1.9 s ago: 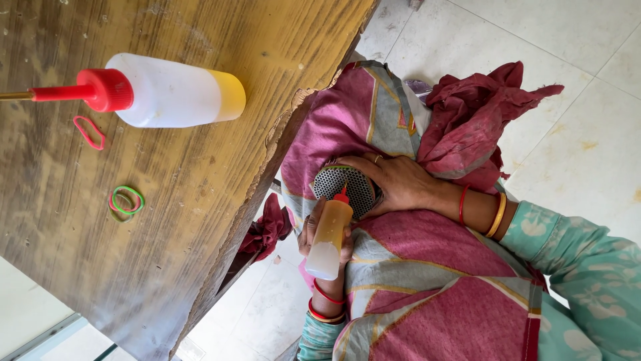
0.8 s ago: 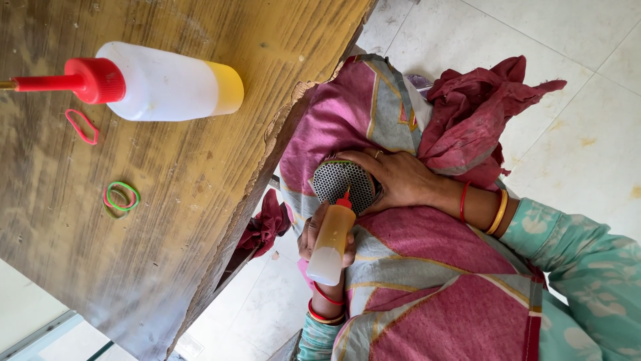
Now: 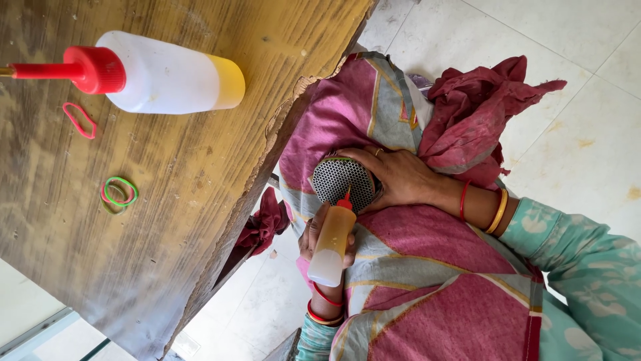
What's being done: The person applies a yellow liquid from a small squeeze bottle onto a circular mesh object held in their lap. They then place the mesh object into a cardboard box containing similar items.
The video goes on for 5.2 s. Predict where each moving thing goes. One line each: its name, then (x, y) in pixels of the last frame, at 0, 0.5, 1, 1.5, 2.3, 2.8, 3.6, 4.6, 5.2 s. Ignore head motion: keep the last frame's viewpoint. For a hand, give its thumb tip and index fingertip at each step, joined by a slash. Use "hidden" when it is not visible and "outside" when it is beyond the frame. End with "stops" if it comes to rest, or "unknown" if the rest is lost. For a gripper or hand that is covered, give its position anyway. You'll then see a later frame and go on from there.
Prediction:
small squeeze bottle with red nozzle: (333, 243) (333, 244) (336, 246) (337, 247) (338, 251) (338, 252) (339, 255) (318, 240) (327, 220)
left hand: (343, 235)/(327, 206) (352, 237)/(326, 207) (355, 235)/(327, 207) (356, 236)/(328, 208) (358, 240)/(331, 211) (361, 242)/(333, 214) (361, 244)/(334, 217) (338, 236)/(317, 205) (345, 206)/(328, 190)

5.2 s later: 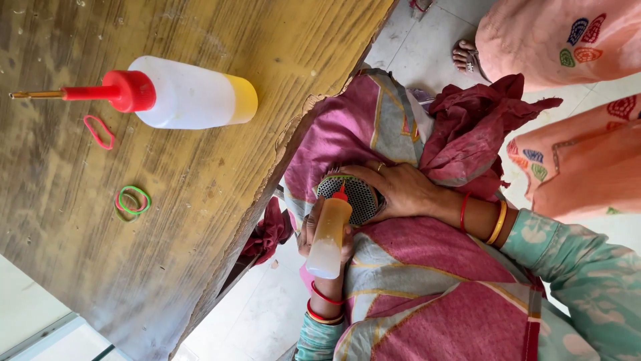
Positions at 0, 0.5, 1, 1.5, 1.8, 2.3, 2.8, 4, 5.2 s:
small squeeze bottle with red nozzle: (330, 235) (329, 240) (331, 240) (332, 241) (332, 243) (333, 245) (333, 247) (334, 254) (338, 256)
left hand: (347, 221)/(330, 205) (343, 227)/(329, 212) (347, 227)/(327, 208) (347, 227)/(328, 209) (349, 238)/(324, 209) (349, 237)/(323, 210) (350, 243)/(328, 214) (347, 242)/(324, 218) (354, 247)/(330, 221)

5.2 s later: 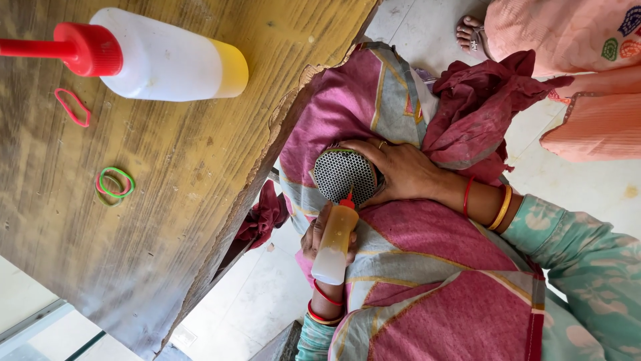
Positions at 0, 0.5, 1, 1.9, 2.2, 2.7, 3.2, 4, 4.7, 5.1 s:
small squeeze bottle with red nozzle: (335, 242) (337, 245) (337, 246) (339, 250) (341, 250) (341, 250) (342, 253) (314, 237) (307, 146) (308, 149)
torn maroon cloth rag: (479, 111) (479, 111) (479, 111) (479, 111) (479, 111) (479, 111) (479, 111) (479, 111) (459, 122) (383, 117)
left hand: (353, 232)/(327, 205) (358, 232)/(329, 205) (357, 233)/(329, 207) (360, 238)/(331, 213) (362, 236)/(332, 212) (363, 240)/(334, 213) (364, 242)/(337, 217) (327, 241)/(318, 210) (310, 146)/(317, 133) (308, 149)/(318, 137)
right hand: (361, 208)/(343, 143) (362, 207)/(345, 143) (361, 208)/(344, 143) (361, 208)/(345, 141) (361, 207)/(345, 142) (362, 207)/(346, 141) (362, 207)/(345, 141) (361, 205)/(347, 134) (457, 113)/(473, 81) (375, 140)/(370, 120)

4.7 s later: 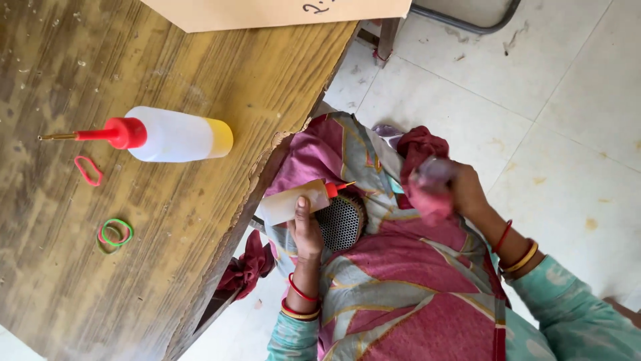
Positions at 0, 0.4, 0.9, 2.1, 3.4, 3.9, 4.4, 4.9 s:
small squeeze bottle with red nozzle: (297, 202) (298, 204) (310, 209) (282, 276) (308, 303) (316, 264) (322, 267) (324, 268)
torn maroon cloth rag: (426, 172) (360, 172) (403, 123) (370, 141) stops
left hand: (300, 201)/(306, 189) (298, 203)/(307, 193) (313, 207)/(318, 198) (276, 283)/(292, 252) (324, 298)/(308, 270) (336, 251)/(311, 231) (339, 253)/(316, 235) (339, 253)/(318, 236)
right hand: (422, 165)/(431, 140) (354, 192)/(349, 176) (422, 140)/(428, 104) (364, 251)/(320, 195) (352, 252)/(324, 197) stops

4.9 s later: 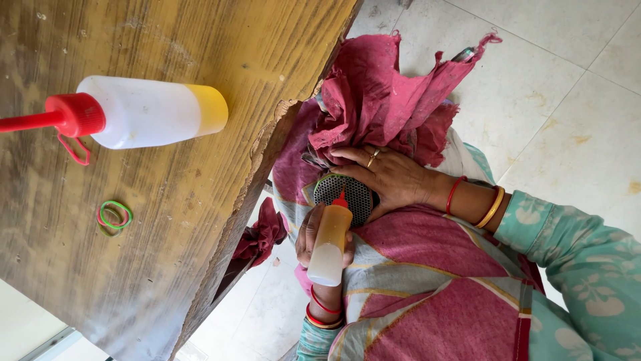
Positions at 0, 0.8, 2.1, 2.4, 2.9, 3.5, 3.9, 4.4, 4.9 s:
small squeeze bottle with red nozzle: (330, 242) (330, 248) (331, 254) (331, 253) (331, 257) (332, 258) (333, 261) stops
left hand: (347, 226)/(324, 208) (347, 232)/(325, 213) (347, 238)/(322, 216) (346, 239)/(322, 218) (349, 243)/(321, 221) (350, 245)/(322, 222) (351, 247)/(325, 225) stops

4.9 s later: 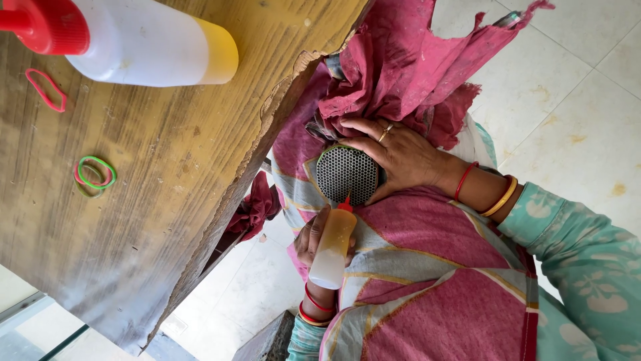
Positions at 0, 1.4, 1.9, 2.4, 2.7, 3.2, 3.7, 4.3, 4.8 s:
small squeeze bottle with red nozzle: (334, 245) (334, 252) (333, 257) (332, 259) (335, 256) (309, 247) (285, 211) (313, 214) (333, 214)
left hand: (354, 232)/(325, 206) (355, 239)/(329, 215) (357, 248)/(325, 219) (356, 250)/(326, 220) (355, 241)/(330, 219) (327, 244)/(313, 213) (292, 212)/(297, 183) (330, 205)/(305, 178) (354, 199)/(321, 178)

